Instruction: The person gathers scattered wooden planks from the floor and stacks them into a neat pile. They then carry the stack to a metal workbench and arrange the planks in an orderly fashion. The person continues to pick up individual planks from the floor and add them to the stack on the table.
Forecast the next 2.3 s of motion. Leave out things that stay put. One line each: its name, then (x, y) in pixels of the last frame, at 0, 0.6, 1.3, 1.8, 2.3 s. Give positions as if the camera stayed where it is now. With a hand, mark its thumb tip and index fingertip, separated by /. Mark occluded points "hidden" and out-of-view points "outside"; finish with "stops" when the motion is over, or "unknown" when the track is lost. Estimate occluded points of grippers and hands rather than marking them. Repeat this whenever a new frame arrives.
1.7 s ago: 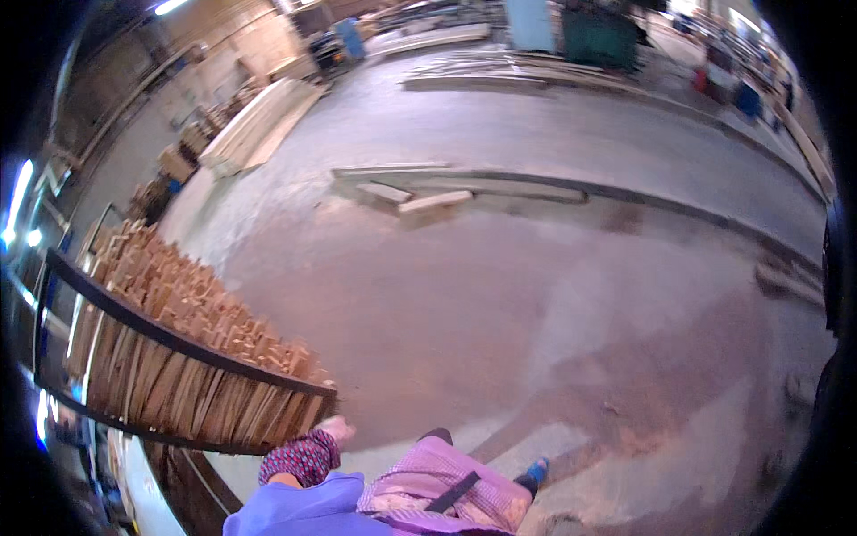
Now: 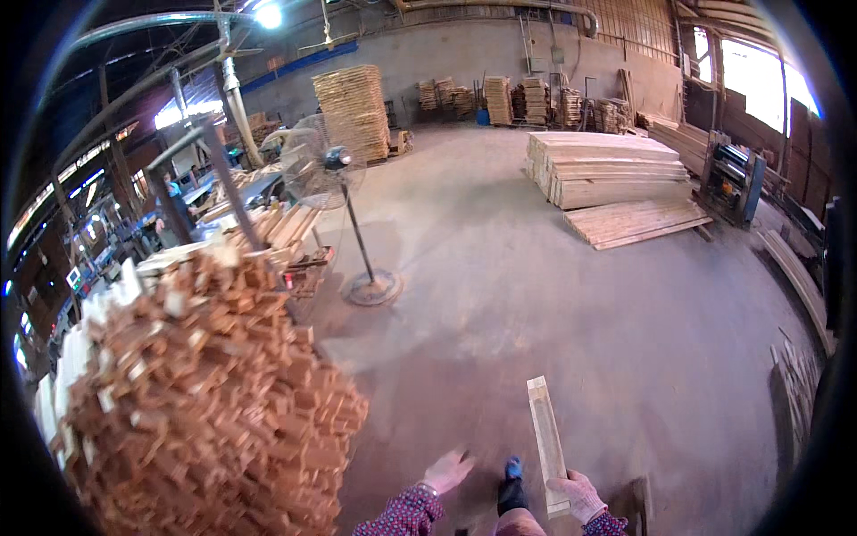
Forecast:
small stack of short pale wooden planks: (546, 445) (530, 225) (477, 191) (432, 171) (381, 182)
left hand: (471, 463)/(465, 455) (431, 347)/(425, 354) (445, 226)/(444, 233) (429, 188)/(427, 193) (395, 205)/(392, 211)
right hand: (551, 482)/(552, 477) (531, 241)/(530, 246) (490, 197)/(492, 200) (445, 171)/(445, 175) (396, 178)/(396, 182)

